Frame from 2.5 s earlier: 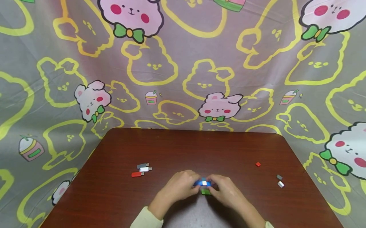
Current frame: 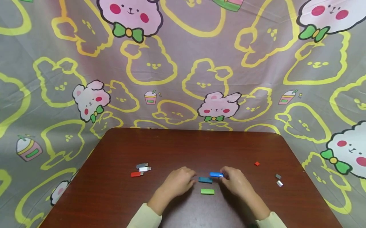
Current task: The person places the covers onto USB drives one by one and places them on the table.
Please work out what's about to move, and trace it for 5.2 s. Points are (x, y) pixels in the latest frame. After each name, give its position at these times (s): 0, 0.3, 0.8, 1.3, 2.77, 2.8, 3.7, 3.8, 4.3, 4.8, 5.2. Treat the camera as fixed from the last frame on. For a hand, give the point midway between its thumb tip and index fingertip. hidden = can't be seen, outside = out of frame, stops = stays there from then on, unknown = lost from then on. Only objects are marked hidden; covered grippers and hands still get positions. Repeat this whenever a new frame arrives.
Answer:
blue USB drive: (215, 174) (209, 172) (204, 169) stops
blue USB cap: (221, 175) (215, 172) (210, 170) stops
left hand: (195, 179) (191, 182) (186, 184) (177, 185) (144, 179) (144, 179) (138, 177) (138, 176) (136, 176) stops
right hand: (221, 177) (215, 174) (210, 171) (210, 171) (243, 170) (244, 170) (255, 166) stops

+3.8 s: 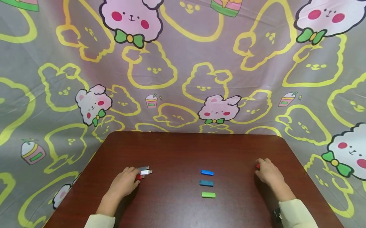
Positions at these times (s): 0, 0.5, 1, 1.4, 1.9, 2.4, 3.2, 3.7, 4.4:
red USB drive: (139, 177) (139, 177) (139, 177) (138, 177) (139, 178) (150, 179) (172, 183) (180, 184) (191, 191)
red USB cap: (258, 166) (257, 166) (257, 165) (256, 165) (253, 167) (249, 168) (235, 178) (224, 186) (214, 193)
left hand: (139, 179) (137, 179) (136, 180) (136, 181) (137, 181) (148, 182) (171, 184) (179, 186) (190, 193)
right hand: (256, 169) (256, 168) (257, 167) (258, 168) (257, 169) (249, 170) (236, 180) (225, 188) (213, 194)

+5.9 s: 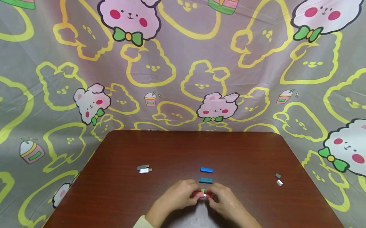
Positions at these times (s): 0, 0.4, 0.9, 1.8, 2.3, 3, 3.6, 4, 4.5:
red USB drive: (200, 194) (200, 195) (201, 196) (203, 192) (201, 189) (187, 183) (186, 182) (184, 184) (183, 184)
red USB cap: (208, 196) (209, 196) (208, 197) (207, 192) (205, 189) (192, 184) (190, 183) stops
left hand: (198, 197) (198, 197) (200, 198) (205, 191) (200, 190) (186, 184) (183, 184) (182, 186) (178, 185)
right hand: (207, 199) (208, 198) (206, 197) (207, 192) (205, 190) (216, 185) (219, 187) (225, 186) (243, 184)

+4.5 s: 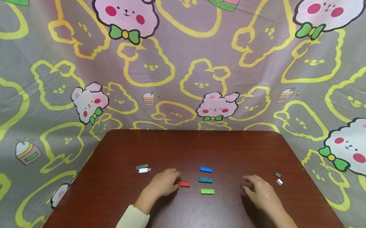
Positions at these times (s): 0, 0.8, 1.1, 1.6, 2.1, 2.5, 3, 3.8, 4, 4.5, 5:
white USB drive: (143, 170) (143, 170) (143, 170) (143, 170) (144, 171) (144, 171) (144, 172) (153, 174) (157, 174) (171, 179) (177, 179)
white USB cap: (280, 181) (280, 181) (280, 181) (280, 181) (280, 182) (280, 182) (280, 181) (269, 179) (264, 179) (249, 182) (242, 185)
left hand: (178, 185) (150, 177) (146, 175) (143, 174) (143, 173) (144, 173) (143, 174) (154, 176) (157, 176) (170, 181) (176, 182)
right hand: (243, 184) (266, 184) (272, 183) (277, 181) (277, 182) (277, 182) (278, 183) (269, 179) (263, 180) (247, 184) (240, 185)

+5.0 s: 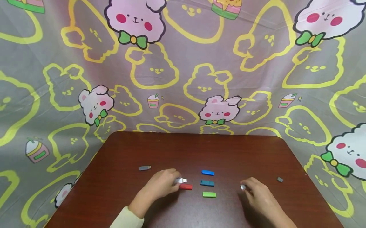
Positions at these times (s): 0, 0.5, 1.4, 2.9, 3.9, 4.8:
white USB drive: (180, 181) (188, 183) (201, 186) (206, 189) stops
white USB cap: (243, 187) (233, 187) (219, 187) (215, 189) (213, 189) (211, 188)
left hand: (178, 183) (186, 186) (199, 189) (205, 191) stops
right hand: (241, 188) (232, 188) (217, 188) (214, 190) (212, 190) (211, 187)

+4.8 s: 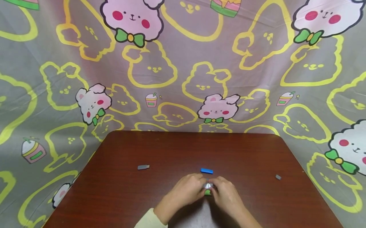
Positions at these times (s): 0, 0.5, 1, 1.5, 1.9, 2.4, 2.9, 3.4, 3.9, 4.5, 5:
white USB drive: (207, 186) (204, 183) (189, 175) (184, 174) (183, 174) stops
white USB cap: (210, 186) (208, 183) (194, 175) (189, 174) stops
left hand: (205, 188) (203, 185) (188, 177) (183, 176) (182, 176) (176, 173) (165, 172) (155, 171) (147, 171) (143, 169) (143, 169)
right hand: (210, 186) (208, 183) (221, 180) (233, 180) (241, 180) (254, 179) (263, 179) (271, 180) (278, 179) stops

